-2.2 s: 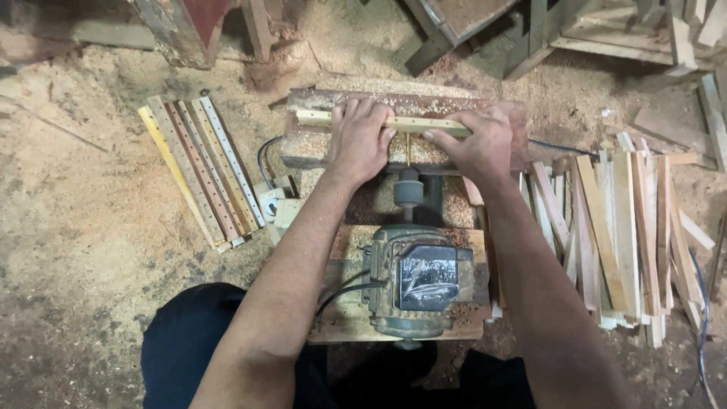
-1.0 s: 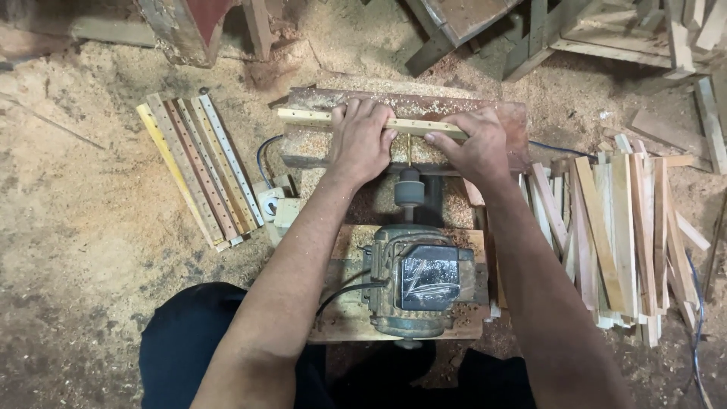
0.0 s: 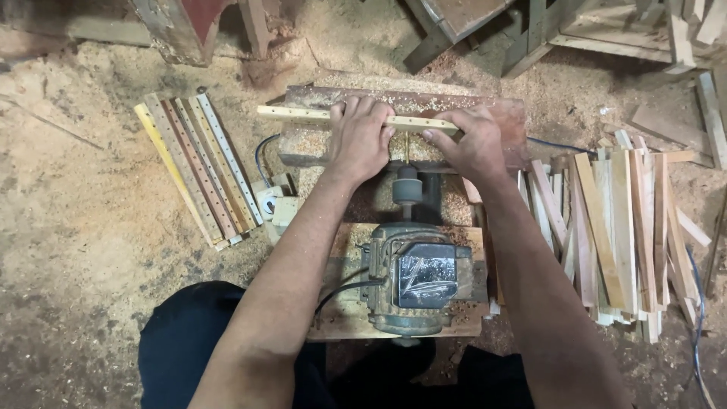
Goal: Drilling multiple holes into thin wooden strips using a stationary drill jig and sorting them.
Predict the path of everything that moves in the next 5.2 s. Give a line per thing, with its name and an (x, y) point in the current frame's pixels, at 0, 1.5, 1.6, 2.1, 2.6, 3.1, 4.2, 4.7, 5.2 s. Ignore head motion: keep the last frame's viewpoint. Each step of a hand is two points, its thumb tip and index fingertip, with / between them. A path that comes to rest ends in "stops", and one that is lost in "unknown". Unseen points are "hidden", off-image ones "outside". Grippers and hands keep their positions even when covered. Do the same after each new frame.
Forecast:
pale wooden strip with drilled holes: (359, 118) (342, 119) (336, 117) (324, 116) (325, 119) (309, 129) (203, 150) (212, 150) (212, 150)
left hand: (393, 132)/(389, 123) (393, 134)/(387, 128) (387, 127)/(384, 124) (393, 132)/(386, 124) (392, 135)/(386, 130) (312, 143)/(307, 135) (181, 177)/(184, 173) (231, 127)/(247, 127) (538, 234)/(528, 190)
right hand: (430, 134)/(436, 123) (425, 138)/(429, 124) (421, 134)/(426, 118) (422, 133)/(425, 122) (420, 140)/(422, 127) (417, 128)/(412, 110) (189, 218)/(197, 205) (238, 177)/(235, 168) (543, 212)/(551, 182)

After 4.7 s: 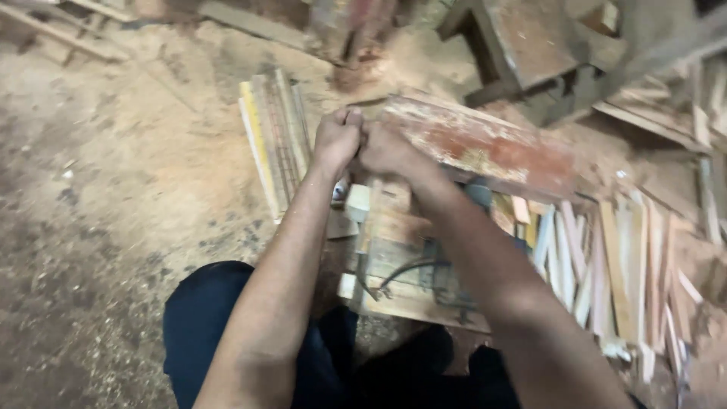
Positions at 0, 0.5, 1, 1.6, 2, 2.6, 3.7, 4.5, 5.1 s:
tan wooden strip with a knot: (616, 270) (616, 270) (617, 266) (629, 267) (664, 237) (517, 152) (543, 161) stops
left hand: (354, 114)/(361, 117) (618, 227)/(605, 198) (645, 300)/(625, 293) (649, 306)/(626, 288) (621, 252)/(618, 247) (457, 150)/(461, 145) (475, 148)/(477, 137) (475, 151)/(476, 142) (474, 152)/(482, 136)
right hand: (358, 153)/(351, 147) (599, 226)/(608, 203) (621, 294)/(626, 290) (635, 290)/(625, 291) (673, 244)/(665, 254) (542, 156)/(534, 162) (505, 156)/(517, 143) (508, 157)/(518, 146) (498, 161)/(508, 149)

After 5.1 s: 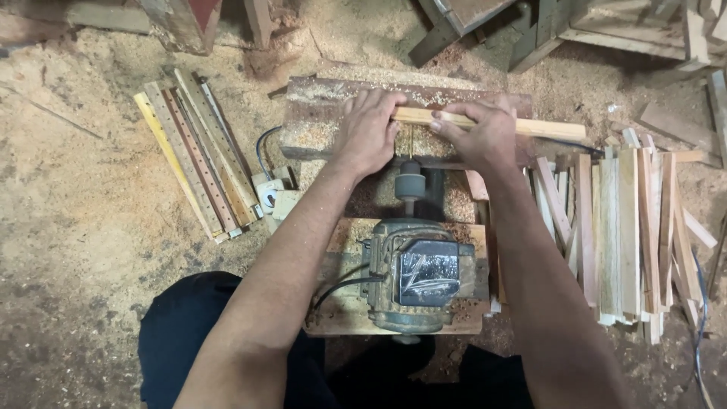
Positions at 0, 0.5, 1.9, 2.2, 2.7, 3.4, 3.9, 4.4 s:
tan wooden strip with a knot: (488, 124) (478, 125) (460, 123) (460, 123) (443, 120) (439, 116) (429, 117) (428, 118)
left hand: (400, 128)/(405, 108) (400, 127)/(395, 115) stops

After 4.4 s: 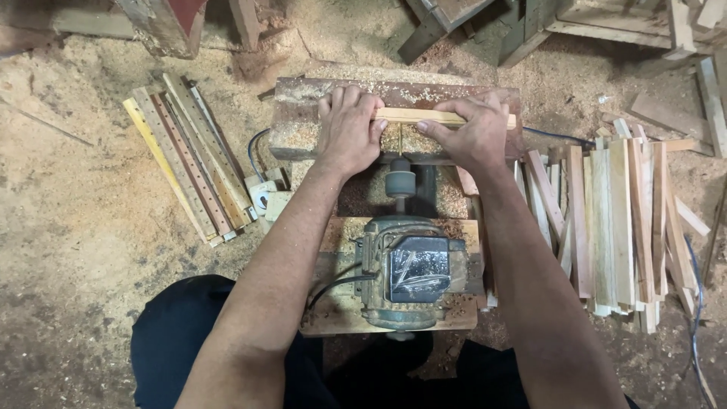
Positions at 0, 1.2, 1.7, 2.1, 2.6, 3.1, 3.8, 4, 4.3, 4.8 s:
tan wooden strip with a knot: (415, 116) (402, 116) (388, 113) (385, 114) (373, 111) (369, 114) (354, 111) stops

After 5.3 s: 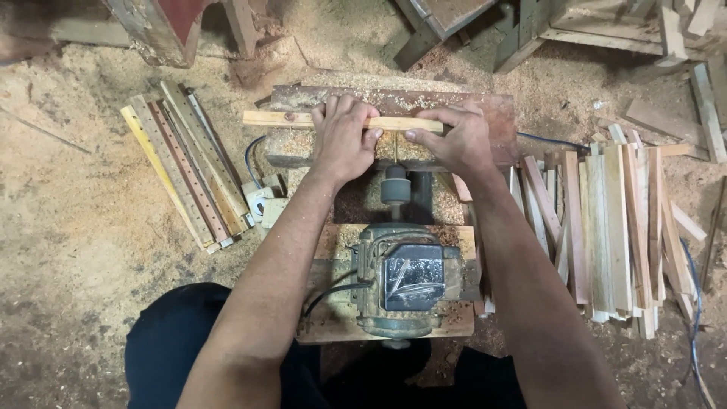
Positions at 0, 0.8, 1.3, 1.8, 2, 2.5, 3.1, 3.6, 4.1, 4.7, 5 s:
tan wooden strip with a knot: (343, 122) (328, 120) (320, 118) (312, 119) (312, 119) (313, 118) (451, 88) (427, 59) (457, 120) (477, 123) (477, 125)
left hand: (382, 133)/(375, 122) (382, 133)/(376, 121) (370, 126)/(373, 119) (385, 133)/(380, 119) (384, 133)/(379, 121) (382, 130)/(377, 112) (374, 131)/(382, 120) (348, 98)/(356, 77) (370, 124)/(370, 111) (387, 130)/(386, 120) (387, 132)/(385, 123)
right hand: (410, 136)/(419, 118) (413, 135)/(419, 117) (416, 132)/(418, 115) (412, 133)/(413, 116) (410, 135)/(413, 119) (407, 129)/(411, 113) (440, 85)/(442, 98) (430, 60)/(421, 60) (434, 135)/(429, 115) (415, 134)/(431, 119) (417, 134)/(432, 121)

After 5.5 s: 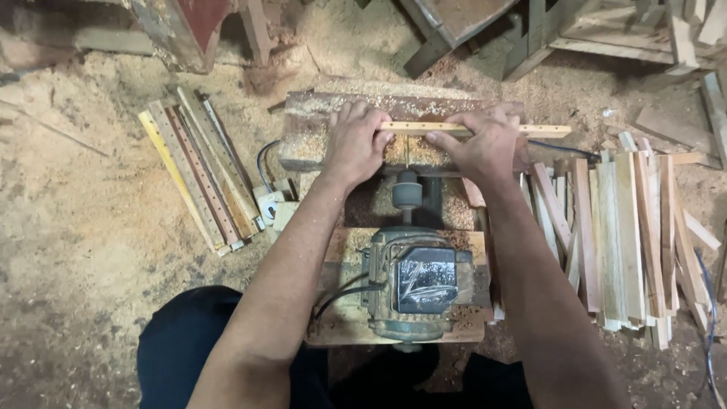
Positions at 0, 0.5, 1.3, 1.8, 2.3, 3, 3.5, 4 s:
tan wooden strip with a knot: (473, 130) (472, 132) (456, 130) (453, 129) (441, 131) (424, 128) (421, 131) (409, 128)

